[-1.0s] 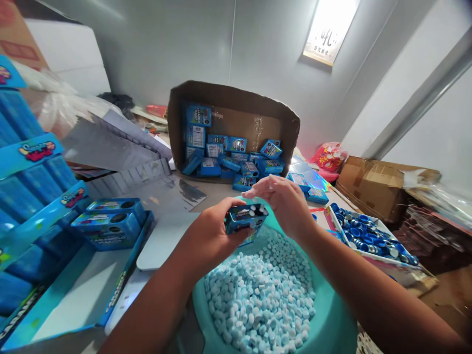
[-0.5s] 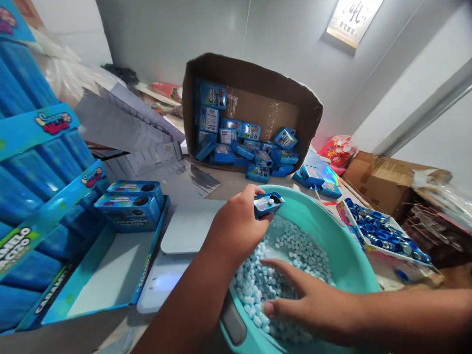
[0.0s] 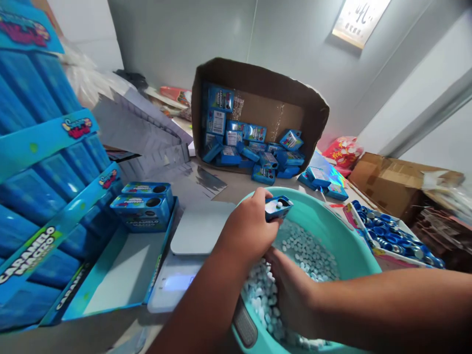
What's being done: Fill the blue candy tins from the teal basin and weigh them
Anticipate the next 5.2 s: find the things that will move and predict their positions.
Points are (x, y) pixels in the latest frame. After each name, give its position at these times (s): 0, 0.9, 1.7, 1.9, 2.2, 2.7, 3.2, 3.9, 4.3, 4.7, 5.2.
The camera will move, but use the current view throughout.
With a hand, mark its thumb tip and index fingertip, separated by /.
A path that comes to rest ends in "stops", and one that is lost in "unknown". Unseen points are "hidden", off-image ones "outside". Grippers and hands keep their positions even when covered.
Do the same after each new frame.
blue candy tin: (277, 208) (290, 223) (276, 199) (278, 204) (280, 204) (284, 207) (290, 229) (290, 230) (282, 218) (282, 220) (287, 225)
handful of blue and white candies: hidden hidden hidden hidden hidden hidden (328, 223) (300, 224) hidden hidden hidden
left hand: (275, 219)/(272, 200) (291, 239)/(293, 218) (277, 210)/(270, 193) (276, 214)/(271, 194) (280, 215)/(275, 196) (285, 219)/(280, 199) (286, 238)/(287, 222) (291, 241)/(293, 227) (284, 228)/(278, 211) (284, 230)/(278, 213) (286, 235)/(281, 222)

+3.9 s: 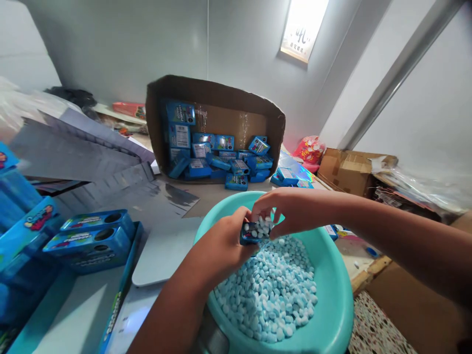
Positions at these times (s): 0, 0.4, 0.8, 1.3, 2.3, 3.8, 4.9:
blue candy tin: (254, 234) (248, 223) (249, 225) (252, 230) (256, 230) (244, 227) (192, 198)
handful of blue and white candies: hidden hidden hidden (283, 228) (269, 209) hidden hidden
left hand: (256, 244)/(257, 230) (251, 233)/(245, 218) (251, 235)/(245, 219) (252, 239)/(246, 228) (260, 240)/(263, 230) (249, 226)/(253, 213) (205, 203)/(170, 165)
right hand: (272, 237)/(255, 226) (286, 282)/(279, 244) (293, 340)/(276, 285) (280, 247)/(275, 244) (266, 188)/(267, 197) (253, 215)/(251, 213) unknown

